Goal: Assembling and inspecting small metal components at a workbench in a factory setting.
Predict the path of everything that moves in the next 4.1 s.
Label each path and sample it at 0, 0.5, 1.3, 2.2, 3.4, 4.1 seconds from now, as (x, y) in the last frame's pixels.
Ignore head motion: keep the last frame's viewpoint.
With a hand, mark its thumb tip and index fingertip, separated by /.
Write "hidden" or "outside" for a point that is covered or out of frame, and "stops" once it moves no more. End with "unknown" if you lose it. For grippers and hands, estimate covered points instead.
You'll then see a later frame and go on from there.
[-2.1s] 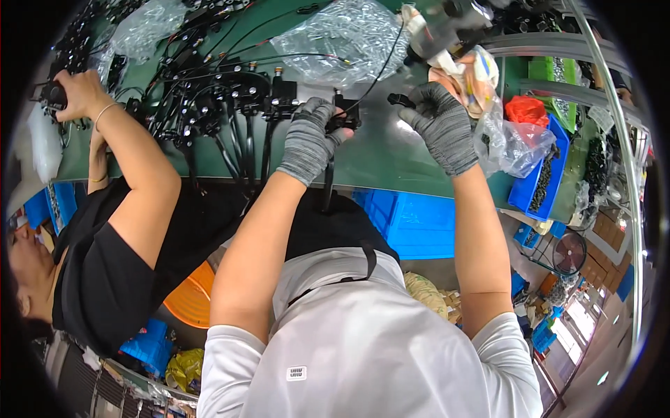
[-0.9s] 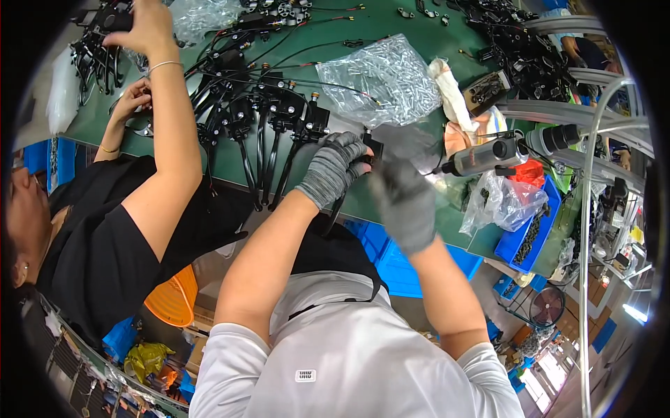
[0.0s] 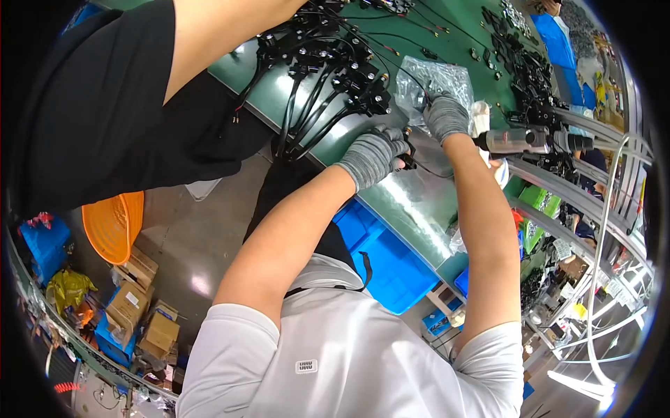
black brake lever assembly with cable: (403, 155) (394, 150) (405, 153) (395, 140) (390, 135) (389, 135)
left hand: (401, 164)/(405, 151) (398, 167)/(404, 153) (410, 172)/(414, 164) (393, 156)/(397, 140) (393, 154)/(396, 137) (393, 153)/(394, 132)
right hand: (428, 105)/(430, 100) (414, 75)/(420, 76) (434, 124)/(438, 115) (417, 157)/(416, 151) (406, 151)/(411, 141) (397, 138)/(410, 130)

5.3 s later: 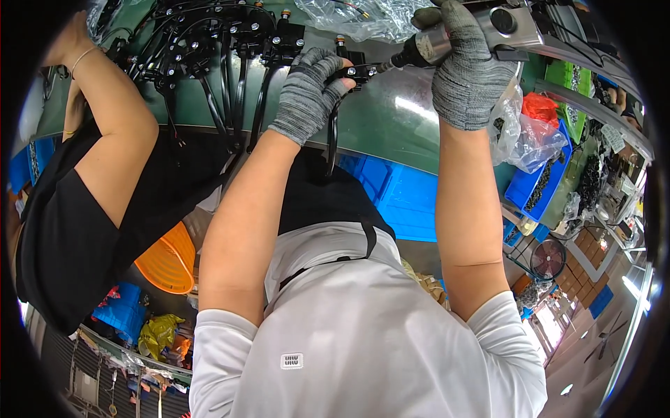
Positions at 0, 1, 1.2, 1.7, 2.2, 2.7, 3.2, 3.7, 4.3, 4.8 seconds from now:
black brake lever assembly with cable: hidden (349, 64) (350, 64) (350, 67) (350, 66) (296, 43) stops
silver pneumatic screwdriver: (466, 36) (460, 29) (452, 30) (445, 29) (438, 21) (503, 39) outside stops
small black clamp bracket: hidden (360, 72) (359, 75) (360, 76) (362, 75) (329, 70) hidden hidden hidden hidden
right hand: (455, 1)/outside (424, 11)/(425, 6) (420, 12)/(423, 1) (410, 10)/outside outside (443, 54)/(460, 61) outside unknown

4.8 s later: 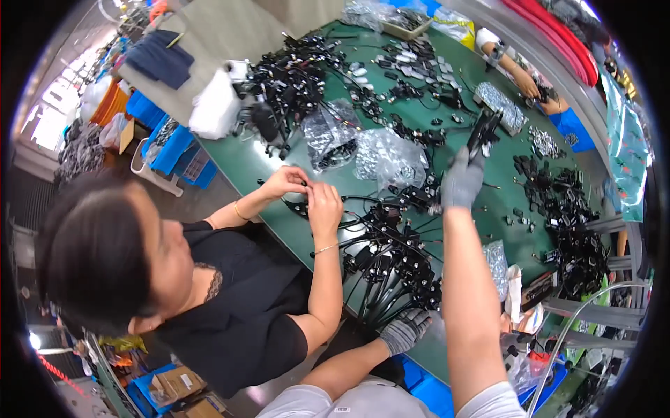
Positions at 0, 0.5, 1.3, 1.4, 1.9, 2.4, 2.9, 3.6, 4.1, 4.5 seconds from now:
black brake lever assembly with cable: (479, 134) (424, 326) (401, 324) (406, 326) (428, 314) (425, 307) (432, 315) (443, 319) (439, 316) (440, 327)
black brake lever assembly with cable: (488, 131) (440, 324) (442, 340) (443, 342) (447, 321) (450, 330) stops
small black clamp bracket: hidden hidden hidden hidden hidden hidden hidden hidden (470, 303) (446, 347)
left hand: (422, 331)/(428, 317) (427, 328)/(442, 333) (399, 337)/(396, 323) (406, 339)/(403, 327) (424, 324)/(425, 310) (427, 314)/(420, 307) (430, 331)/(428, 313) (435, 332)/(436, 314) (435, 330)/(435, 308) (440, 361)/(445, 344)
right hand: (460, 147)/(461, 152) (427, 353)/(437, 340) (445, 377)/(449, 367) (444, 374)/(446, 366) (436, 355)/(442, 346) (449, 279)/(451, 270) (468, 321)/(473, 316) (471, 235)/(475, 228) (468, 305)/(470, 294) (444, 353)/(445, 351)

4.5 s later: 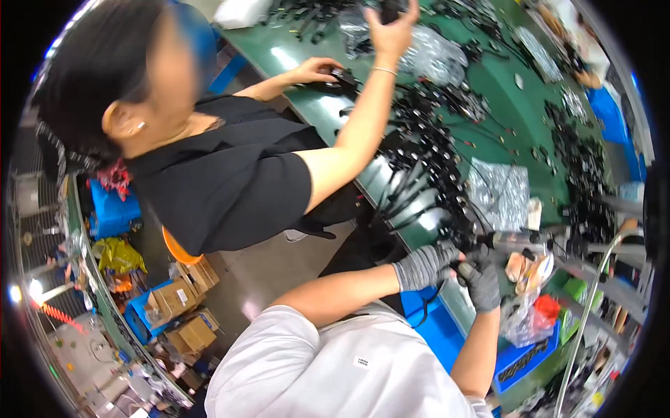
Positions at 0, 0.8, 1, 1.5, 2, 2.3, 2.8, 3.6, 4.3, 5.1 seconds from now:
black brake lever assembly with cable: (459, 235) (453, 220) stops
small black clamp bracket: (463, 259) (439, 227) (438, 228) (437, 230) (423, 222) (446, 223) (451, 226) (449, 225) (454, 225) (459, 225)
left hand: (455, 276)/(462, 257) (440, 235)/(442, 223) (437, 233)/(443, 218) (433, 237)/(437, 224) (429, 231)/(427, 220) (444, 229)/(451, 219) (445, 230)/(453, 219) (444, 229)/(450, 216) (448, 233)/(451, 221) (450, 229)/(454, 218)
right hand: (461, 265)/(460, 264) (485, 192)/(485, 186) (486, 176)/(488, 171) (486, 178)/(488, 174) (484, 181)/(486, 178) (479, 211)/(480, 205) (471, 225)/(472, 219) (466, 228)/(468, 224) (459, 232)/(463, 226) (474, 226)/(477, 218)

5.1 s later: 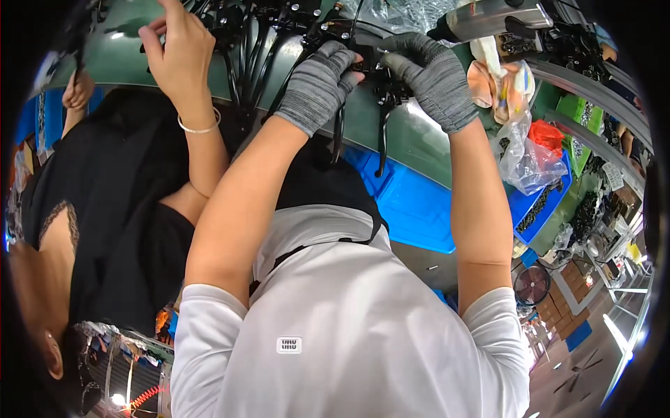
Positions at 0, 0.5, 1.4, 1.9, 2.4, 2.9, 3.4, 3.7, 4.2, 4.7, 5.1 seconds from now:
silver pneumatic screwdriver: (494, 19) (494, 19) (494, 19) (477, 18) (488, 34) (471, 33) (470, 35) (473, 37) (470, 40) (464, 31) (466, 33)
small black clamp bracket: (368, 66) (368, 66) (367, 67) (368, 68) (380, 66) (380, 66) (380, 67) (380, 66) (382, 69) stops
left hand: (359, 77)/(357, 60) (362, 78)/(354, 55) (363, 80)/(360, 58) (363, 80)/(358, 61) (373, 76)/(368, 59) (374, 75)/(367, 56) (376, 77)/(369, 60) stops
right hand: (389, 58)/(390, 47) (364, 64)/(365, 52) (377, 74)/(375, 57) (424, 30)/(464, 20) (469, 3)/(473, 6) outside/(459, 0) (450, 1)/(453, 6) (448, 3)/(455, 5) (451, 10)/(454, 6) outside (425, 11)/outside

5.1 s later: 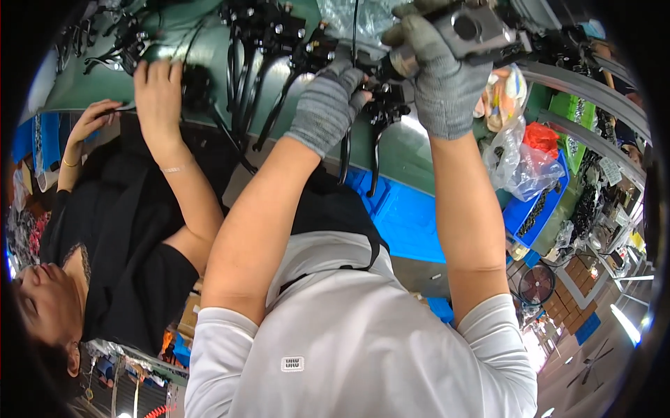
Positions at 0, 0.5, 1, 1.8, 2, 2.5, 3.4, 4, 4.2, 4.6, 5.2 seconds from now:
silver pneumatic screwdriver: (455, 42) (456, 44) (440, 46) (444, 41) (481, 65) (476, 60) stops
black brake lever assembly with cable: (364, 79) (364, 77) (365, 79) (361, 75) (329, 66) (274, 43) stops
black brake lever assembly with cable: (388, 106) (388, 106) (388, 106) (388, 106) (388, 106) (373, 88) (366, 88) (349, 69) stops
small black clamp bracket: hidden hidden hidden hidden hidden hidden hidden (389, 78) (371, 104) (338, 126) (343, 97)
left hand: (368, 98)/(363, 81) (369, 97)/(364, 79) (368, 100)/(364, 83) (357, 93)/(353, 75) (335, 77)/(331, 58) (325, 92)/(333, 75) (377, 115)/(374, 87) (347, 96)/(337, 64) (361, 113)/(360, 87) (331, 117)/(339, 106) (333, 106)/(325, 87)
right hand: (412, 26)/(422, 12) (416, 28)/(427, 7) (404, 31)/(419, 15) (433, 27)/(445, 11) (483, 78)/(493, 68) (364, 123)/(380, 119) outside (376, 86)/(398, 81) (371, 116)/(393, 102) (347, 148)/(345, 114) (354, 115)/(353, 95)

